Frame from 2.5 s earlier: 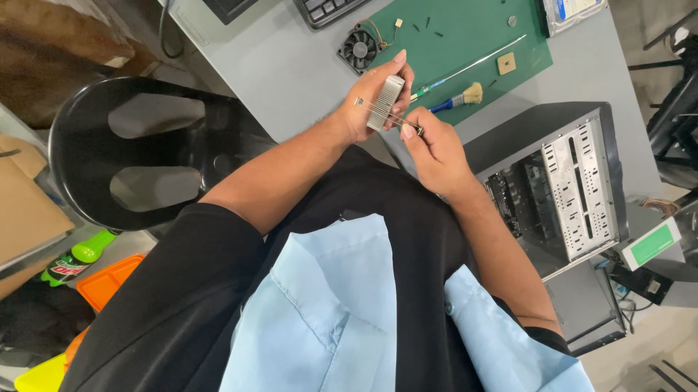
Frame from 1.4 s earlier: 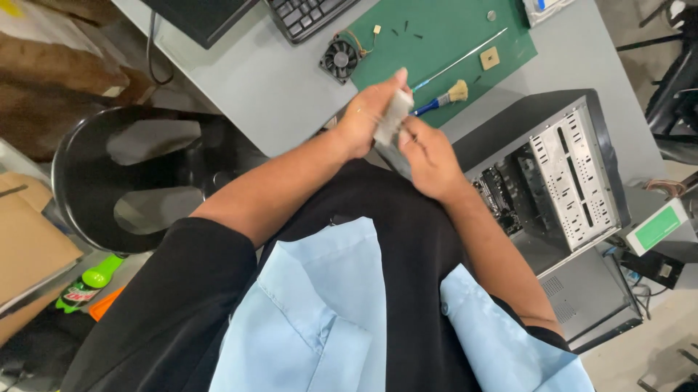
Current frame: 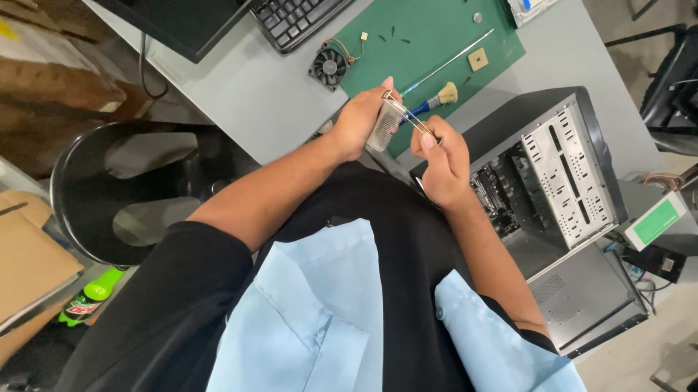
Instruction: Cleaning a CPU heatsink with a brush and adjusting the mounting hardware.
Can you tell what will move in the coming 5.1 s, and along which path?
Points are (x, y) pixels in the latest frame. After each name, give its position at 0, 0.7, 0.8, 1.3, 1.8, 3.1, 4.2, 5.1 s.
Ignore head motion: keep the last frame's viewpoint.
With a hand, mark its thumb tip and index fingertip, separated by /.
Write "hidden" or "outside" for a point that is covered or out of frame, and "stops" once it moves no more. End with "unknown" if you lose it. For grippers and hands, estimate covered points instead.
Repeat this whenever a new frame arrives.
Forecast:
silver finned CPU heatsink: (385, 125) (381, 123) (383, 124) (386, 124) (389, 123) (405, 124) (410, 125) (392, 120)
metal heatsink retention clip: (412, 119) (413, 125) (411, 126) (393, 127) (392, 119) (404, 111) (407, 118) (402, 121)
left hand: (390, 81)/(402, 105) (393, 71)/(396, 108) (393, 72)/(397, 107) (397, 73)/(398, 110) (396, 80)/(406, 106) (429, 85)/(430, 118) (429, 82)/(427, 116) (417, 76)/(416, 112)
right hand: (429, 133)/(417, 154) (425, 135)/(426, 159) (422, 134)/(422, 158) (407, 134)/(419, 152) (412, 126)/(408, 145) (419, 129)/(419, 139) (422, 133)/(421, 150) (416, 137)/(416, 154)

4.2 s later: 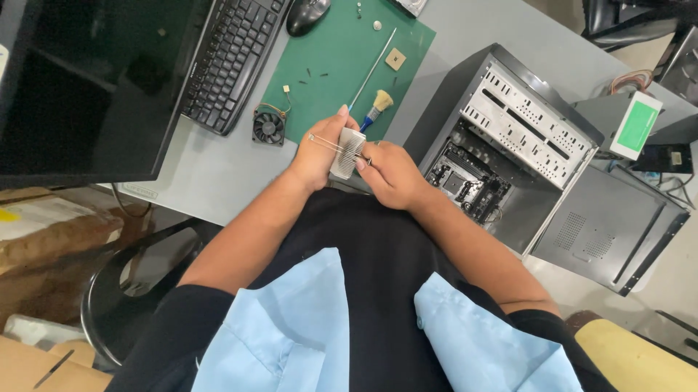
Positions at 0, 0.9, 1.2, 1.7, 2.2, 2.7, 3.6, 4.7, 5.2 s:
silver finned CPU heatsink: (348, 152) (332, 155) (334, 156) (325, 149) (345, 153) (340, 148) (353, 152) (363, 147) (386, 153)
metal heatsink retention clip: (340, 149) (335, 156) (328, 152) (328, 150) (339, 151) (349, 150) (362, 155) (373, 152) (400, 159)
left hand: (345, 111)/(360, 138) (334, 111)/(349, 139) (337, 114)/(351, 133) (330, 109)/(345, 135) (345, 116)/(358, 134) (343, 106)/(356, 131) (357, 108)/(364, 137) (373, 102)/(375, 135) (401, 108)/(394, 142)
right hand: (359, 156)/(367, 170) (352, 165)/(361, 178) (342, 166)/(350, 175) (343, 163)/(353, 173) (349, 164)/(361, 173) (363, 164)/(373, 176) (380, 164)/(388, 178) (387, 163)/(396, 179) (414, 172)/(414, 190)

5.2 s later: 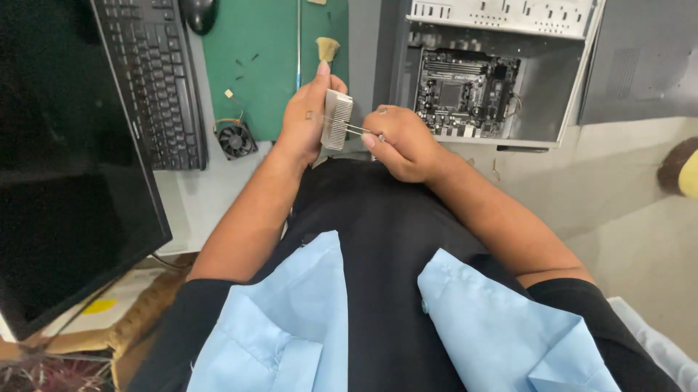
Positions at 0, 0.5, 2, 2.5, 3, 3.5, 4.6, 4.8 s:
silver finned CPU heatsink: (337, 120) (344, 80) (480, 142) (464, 144) (477, 122) (496, 117) (514, 117) (495, 121)
metal heatsink retention clip: (346, 126) (458, 64) (485, 149) (476, 151) (479, 123) (505, 121) (509, 112) (506, 120)
left hand: (325, 63)/(340, 103) (324, 43)/(348, 67) (482, 110)/(478, 132) (457, 113)/(466, 139) (475, 92)/(481, 116) (502, 76)/(493, 121) (526, 75)/(513, 117) (501, 83)/(499, 116)
right hand: (365, 134)/(380, 148) (475, 95)/(447, 112) (511, 155)/(503, 158) (502, 157)/(494, 159) (502, 129)/(495, 137) (529, 129)/(523, 140) (531, 121)/(524, 132) (515, 126)/(520, 139)

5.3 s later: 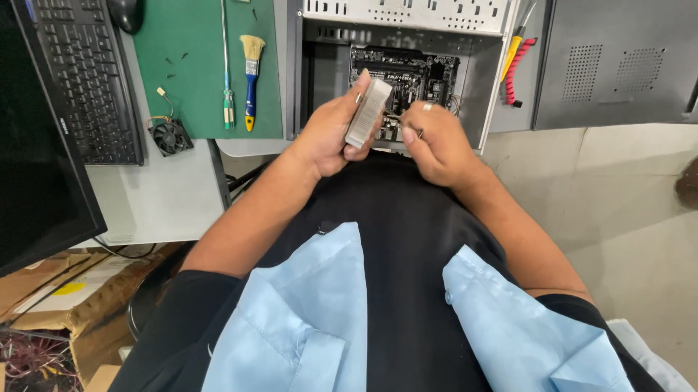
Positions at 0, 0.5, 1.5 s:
silver finned CPU heatsink: (369, 113) (369, 115) (356, 82)
metal heatsink retention clip: (389, 117) (390, 120) (534, 94)
left hand: (367, 74)/(380, 113) (376, 75)/(386, 117) (356, 92)/(356, 73)
right hand: (406, 128)/(409, 141) (405, 131)/(410, 143) (522, 113)/(506, 112)

